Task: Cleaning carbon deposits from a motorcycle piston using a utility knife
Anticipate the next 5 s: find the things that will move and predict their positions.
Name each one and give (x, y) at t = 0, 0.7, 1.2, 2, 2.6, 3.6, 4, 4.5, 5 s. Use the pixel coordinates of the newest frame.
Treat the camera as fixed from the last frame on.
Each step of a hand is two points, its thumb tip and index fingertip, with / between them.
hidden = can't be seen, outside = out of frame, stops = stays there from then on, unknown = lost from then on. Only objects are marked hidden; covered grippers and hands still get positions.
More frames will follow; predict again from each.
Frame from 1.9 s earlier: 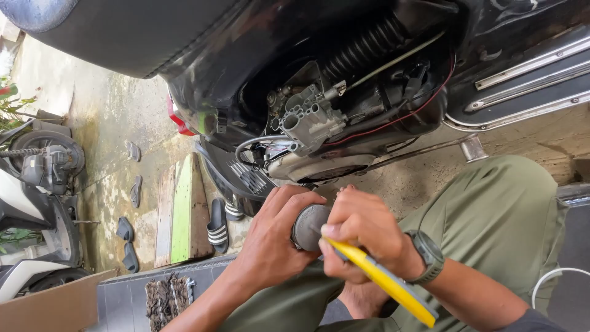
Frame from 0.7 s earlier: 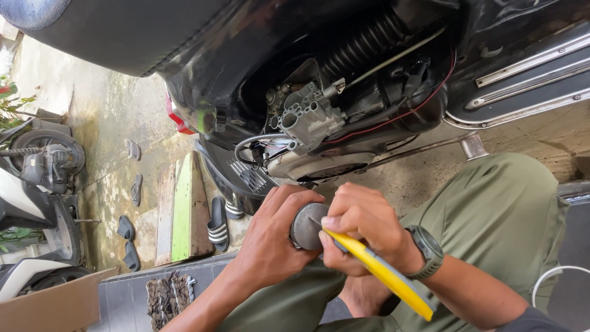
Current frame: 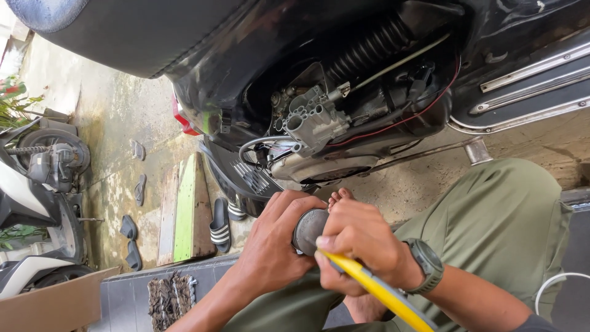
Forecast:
yellow utility knife: (377, 290) (375, 288) (382, 276) (385, 269) (386, 271) (390, 268) (390, 274) (396, 266) (400, 261)
left hand: (318, 250)/(323, 208) (317, 245)/(325, 205) (323, 246)/(327, 207) (329, 246)/(327, 208) (329, 246)/(326, 207) (332, 245)/(328, 204) (331, 247)/(329, 206) (333, 243)/(328, 206) (333, 242)/(329, 205)
right hand: (316, 249)/(325, 245) (316, 246)/(325, 242) (323, 235)/(333, 231) (324, 233)/(335, 231) (325, 237)/(336, 232) (326, 235)/(337, 230) (324, 242)/(335, 235) (329, 237)/(339, 229) (333, 238)/(340, 226)

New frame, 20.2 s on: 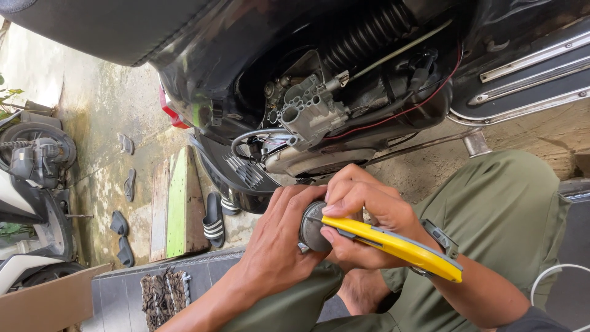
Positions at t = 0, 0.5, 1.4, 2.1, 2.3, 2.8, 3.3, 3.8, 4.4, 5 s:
yellow utility knife: (393, 243) (401, 237) (399, 242) (399, 247) (399, 248) (403, 244) (404, 244) (406, 244) (402, 244) (401, 242)
right hand: (323, 230)/(332, 216) (332, 231)/(337, 216) (332, 233)/(336, 217) (329, 240)/(332, 226) (329, 241)/(332, 225) (334, 232)/(337, 216) (333, 235)/(338, 220) (334, 236)/(340, 224) (332, 230)/(338, 218) (331, 228)/(339, 215)

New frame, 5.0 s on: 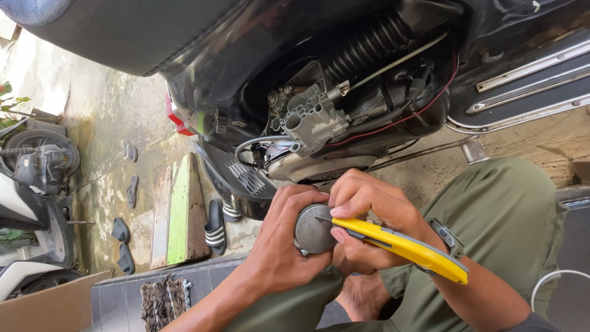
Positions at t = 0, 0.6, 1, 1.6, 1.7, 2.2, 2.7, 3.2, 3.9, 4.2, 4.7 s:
grey metal piston: (315, 229) (315, 231) (316, 231) (317, 233) (317, 232) (314, 236) (314, 237) (316, 238) (318, 239) stops
yellow utility knife: (401, 244) (402, 240) (402, 241) (409, 230) (406, 236) (402, 247) (400, 247) (401, 244) (403, 244) (406, 247) (409, 247)
left hand: (326, 242)/(325, 199) (333, 246)/(326, 202) (334, 246)/(327, 204) (343, 247)/(329, 207) (342, 249)/(325, 207) (339, 253)/(322, 210) (335, 254)/(321, 211) (336, 256)/(322, 212) (337, 256)/(324, 212) (339, 258)/(327, 215) (340, 259)/(329, 214)
right hand: (333, 231)/(341, 218) (334, 232)/(339, 216) (337, 238)/(338, 225) (344, 232)/(345, 209) (340, 230)/(343, 213) (340, 241)/(340, 230) (336, 237)/(341, 229) (336, 235)/(340, 222) (338, 238)/(344, 223) (339, 242)/(348, 232) (341, 242)/(348, 232)

